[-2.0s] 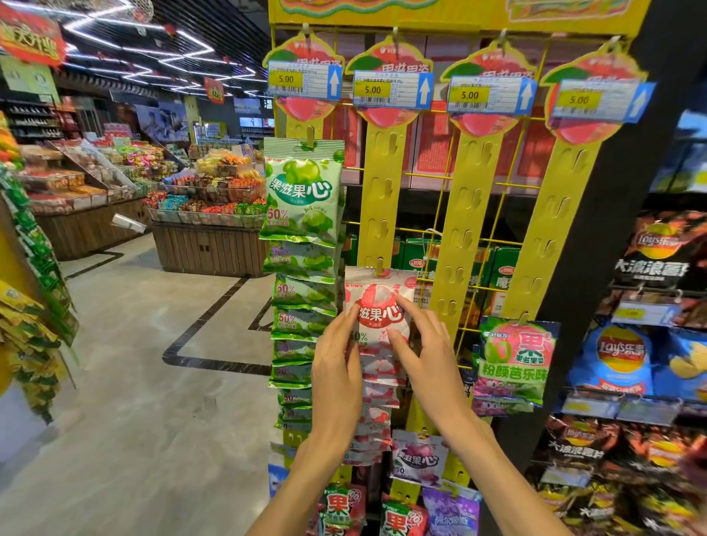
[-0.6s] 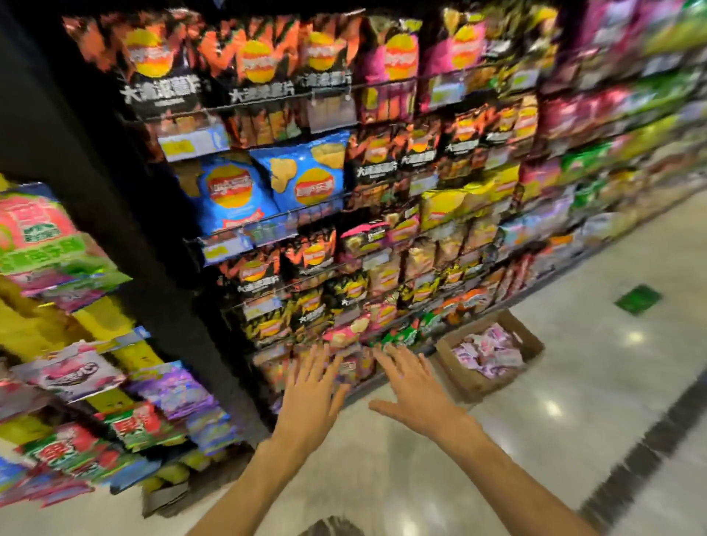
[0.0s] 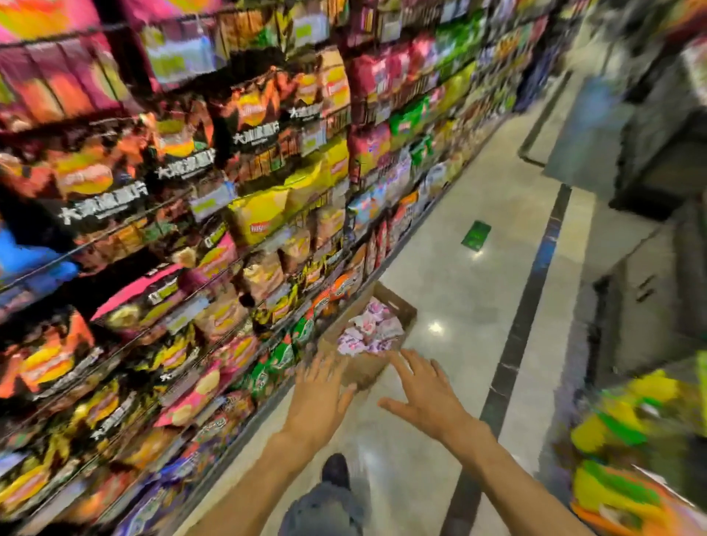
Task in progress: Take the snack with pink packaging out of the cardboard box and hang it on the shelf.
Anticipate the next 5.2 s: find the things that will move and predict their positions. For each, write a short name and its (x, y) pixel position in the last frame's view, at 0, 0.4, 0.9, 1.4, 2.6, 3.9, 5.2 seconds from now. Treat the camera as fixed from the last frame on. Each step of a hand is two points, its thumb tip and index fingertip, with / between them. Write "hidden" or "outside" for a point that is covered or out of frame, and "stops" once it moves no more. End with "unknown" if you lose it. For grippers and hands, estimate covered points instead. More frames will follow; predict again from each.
pink gummy snack packet: hidden (365, 326) (365, 326) (365, 326) (365, 326) (346, 349) (366, 264)
pink gummy snack packet: hidden hidden hidden hidden hidden (368, 329) (399, 235)
left hand: (358, 382)/(346, 357) (377, 299)/(370, 292) (385, 264)/(379, 263) (376, 298)/(372, 296) (372, 327)/(370, 317) (351, 338)/(346, 338) (369, 254)/(366, 247)
right hand: (378, 397)/(392, 351) (398, 317)/(410, 286) (404, 279)/(409, 263) (393, 313)/(391, 301) (385, 328)/(385, 328) (373, 332)/(375, 333) (390, 247)/(394, 240)

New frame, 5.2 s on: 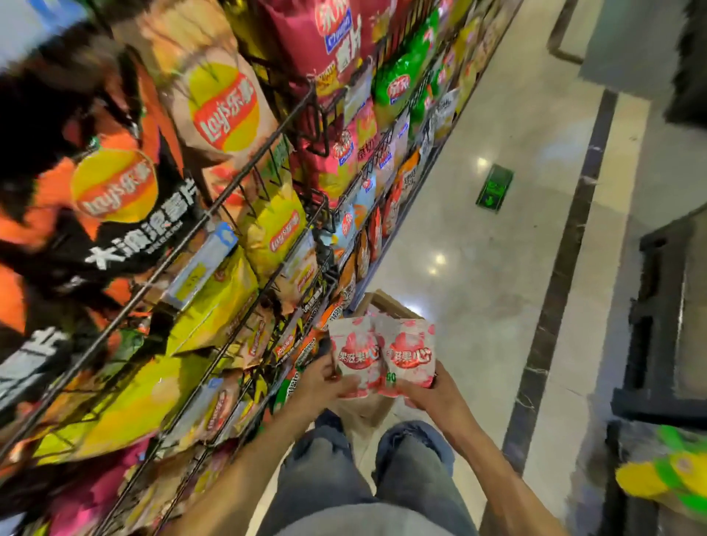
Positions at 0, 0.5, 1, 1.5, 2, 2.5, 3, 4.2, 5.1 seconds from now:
pink gummy snack packet: (356, 354) (330, 455) outside hidden hidden hidden hidden hidden hidden
pink gummy snack packet: (408, 354) (386, 407) outside outside hidden hidden hidden hidden hidden
left hand: (358, 385)/(353, 363) (347, 469)/(327, 437) outside unknown
right hand: (393, 385)/(399, 362) (400, 419)/(388, 400) outside outside unknown

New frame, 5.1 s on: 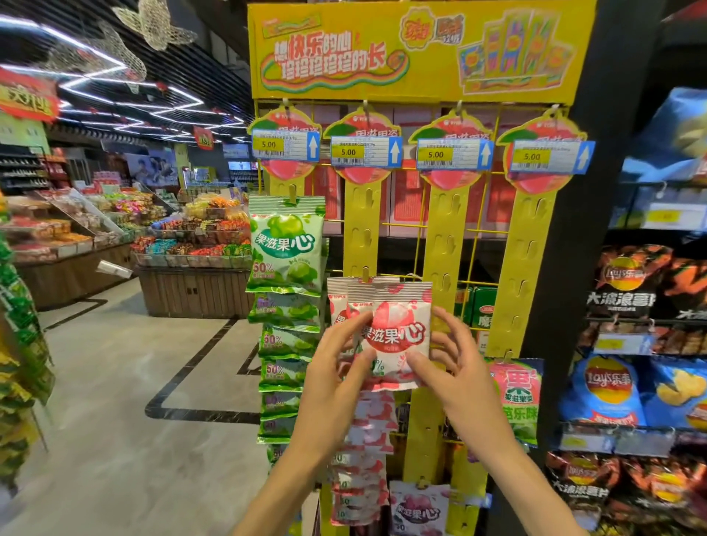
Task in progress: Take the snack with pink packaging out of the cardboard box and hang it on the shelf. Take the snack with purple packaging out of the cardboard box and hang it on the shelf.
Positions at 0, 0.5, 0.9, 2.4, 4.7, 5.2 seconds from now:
pink gummy snack packet: (397, 334) (365, 262) (368, 288) hidden hidden hidden
left hand: (372, 347)/(371, 310) (346, 269)/(340, 243) (346, 308)/(343, 273) outside outside outside
right hand: (408, 351)/(430, 307) (382, 274)/(389, 242) (385, 304)/(390, 267) outside outside outside

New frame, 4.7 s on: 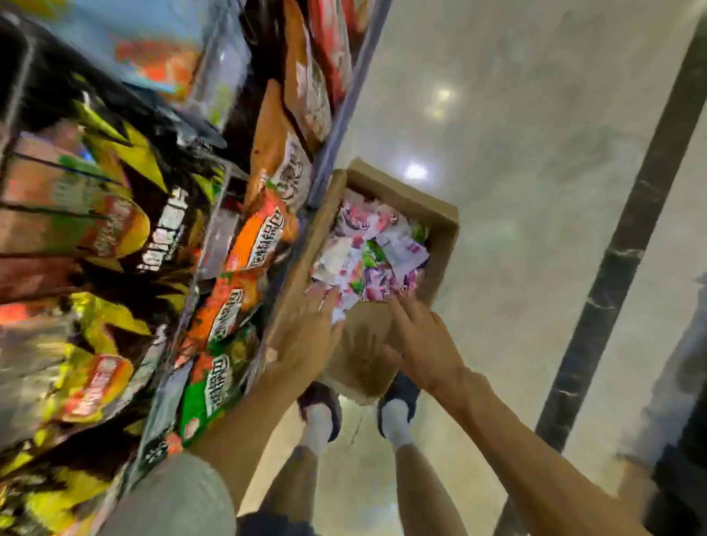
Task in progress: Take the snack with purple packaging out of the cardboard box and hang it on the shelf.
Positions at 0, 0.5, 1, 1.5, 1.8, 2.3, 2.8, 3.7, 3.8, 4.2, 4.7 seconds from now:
pink gummy snack packet: (336, 261) (336, 261) (342, 265) (347, 294) (338, 287) (330, 294) (327, 300) outside hidden hidden hidden
purple gummy snack packet: (358, 220) (358, 220) (358, 220) (358, 220) (358, 220) (356, 223) (375, 264) hidden hidden hidden hidden
left hand: (342, 320)/(332, 287) (331, 269)/(340, 248) (326, 265)/(336, 256) (334, 281)/(336, 275) (339, 289)/(335, 283) (331, 294)/(326, 292) (328, 300)/(326, 296) unknown
right hand: (378, 346)/(391, 295) (365, 312)/(378, 277) (363, 295)/(375, 277) (361, 305)/(362, 297) (364, 279)/(366, 280) (349, 231)/(373, 224) (377, 276)/(385, 271) outside unknown

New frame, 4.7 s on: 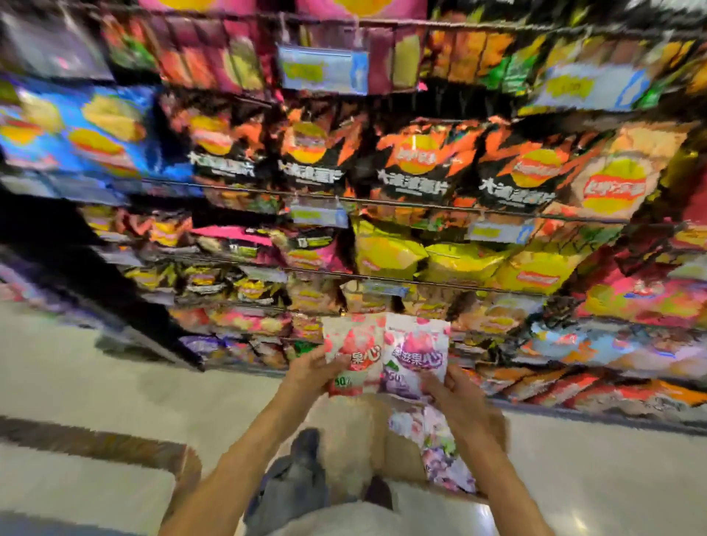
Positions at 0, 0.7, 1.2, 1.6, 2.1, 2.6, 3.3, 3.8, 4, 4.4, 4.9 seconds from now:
pink gummy snack packet: (355, 354) outside outside outside outside outside outside outside outside stops
purple gummy snack packet: (415, 356) (32, 398) outside outside outside outside outside outside outside outside outside
left hand: (349, 360)/(351, 349) outside outside outside outside outside outside outside outside outside outside
right hand: (419, 367)/(423, 381) (52, 407)/(53, 399) outside outside outside outside outside outside outside outside outside

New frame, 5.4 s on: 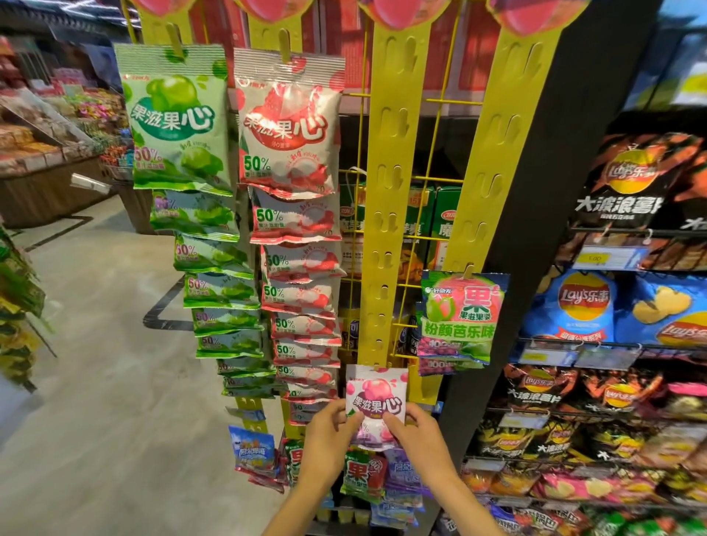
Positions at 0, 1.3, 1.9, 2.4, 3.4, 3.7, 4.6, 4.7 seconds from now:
left hand: (363, 413)/(361, 408) outside/(373, 499) outside outside outside outside outside outside
right hand: (385, 412)/(384, 418) outside/(444, 519) outside outside outside outside outside outside

